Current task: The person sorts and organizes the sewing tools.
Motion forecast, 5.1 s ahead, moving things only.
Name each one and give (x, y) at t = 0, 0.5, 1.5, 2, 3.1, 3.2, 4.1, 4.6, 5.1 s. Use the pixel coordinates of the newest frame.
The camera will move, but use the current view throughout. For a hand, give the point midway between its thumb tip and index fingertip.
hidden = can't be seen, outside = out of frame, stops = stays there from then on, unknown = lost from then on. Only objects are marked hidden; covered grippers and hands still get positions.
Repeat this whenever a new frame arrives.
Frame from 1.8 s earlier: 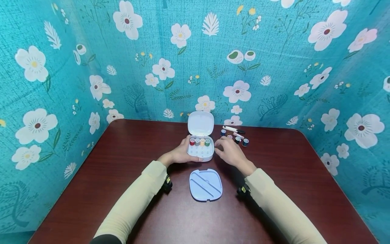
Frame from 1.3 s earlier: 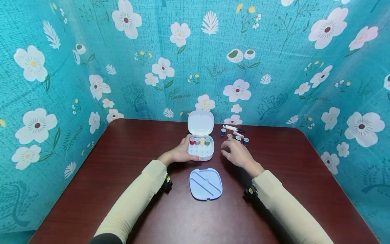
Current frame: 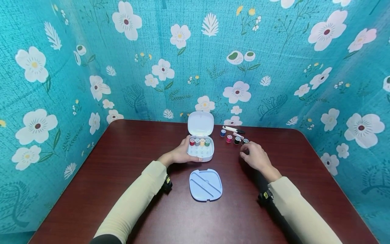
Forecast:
dark green thread spool: (246, 141) (246, 141) (246, 143) (245, 143) (236, 144) (234, 144) (223, 143) (218, 143) (213, 143)
right hand: (244, 152) (252, 147) (250, 141) (248, 141) (241, 141) (239, 140) (228, 139) (224, 140) (217, 140)

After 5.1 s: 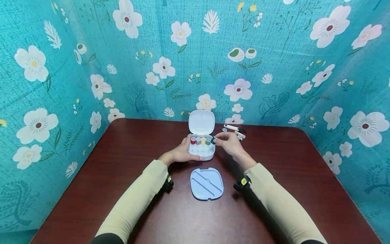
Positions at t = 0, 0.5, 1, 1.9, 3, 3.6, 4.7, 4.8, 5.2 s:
dark green thread spool: (214, 141) (210, 141) (204, 141) (196, 143) (194, 144) stops
right hand: (218, 139) (215, 139) (209, 139) (202, 141) (197, 143) stops

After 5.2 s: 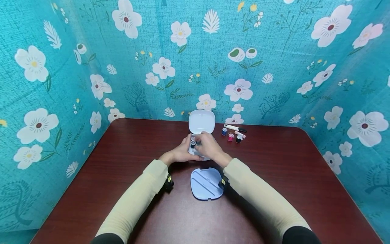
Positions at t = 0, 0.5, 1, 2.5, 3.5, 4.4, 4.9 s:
right hand: (198, 143) (204, 143) (209, 143) (219, 144) (232, 143) (242, 143) (245, 140)

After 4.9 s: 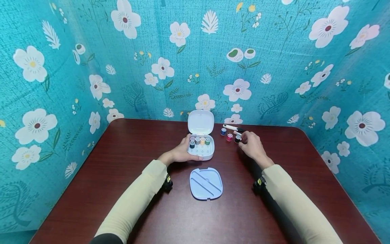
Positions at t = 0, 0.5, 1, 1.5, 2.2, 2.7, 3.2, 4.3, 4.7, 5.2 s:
black thread spool: (238, 139) (238, 139) (238, 139) (237, 139) (238, 139) (235, 139) (233, 139) (222, 140) (218, 141) (214, 140)
right hand: (244, 140) (244, 137) (242, 137) (241, 137) (242, 137) (241, 136) (238, 135) (227, 137) (223, 139) (219, 139)

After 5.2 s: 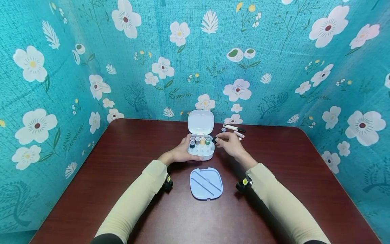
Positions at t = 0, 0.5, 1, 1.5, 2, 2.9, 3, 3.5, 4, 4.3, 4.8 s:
black thread spool: (215, 140) (208, 142) (203, 143) (201, 143) (198, 144) stops
right hand: (219, 139) (213, 139) (209, 140) (205, 141) (203, 142) (200, 143) (200, 143) (200, 143) (201, 144) (204, 143) (212, 142)

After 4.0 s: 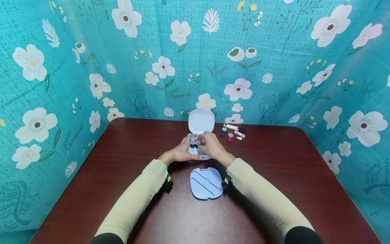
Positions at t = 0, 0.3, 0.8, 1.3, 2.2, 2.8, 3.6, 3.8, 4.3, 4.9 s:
pink thread spool: (230, 137) (230, 137) (230, 137) (230, 137) (230, 137) (230, 137) (230, 138) (228, 138) (223, 139) (221, 138)
right hand: (201, 143) (204, 143) (212, 142) (217, 143) (231, 140) (236, 135) (233, 136) (232, 136) (228, 136) (226, 136)

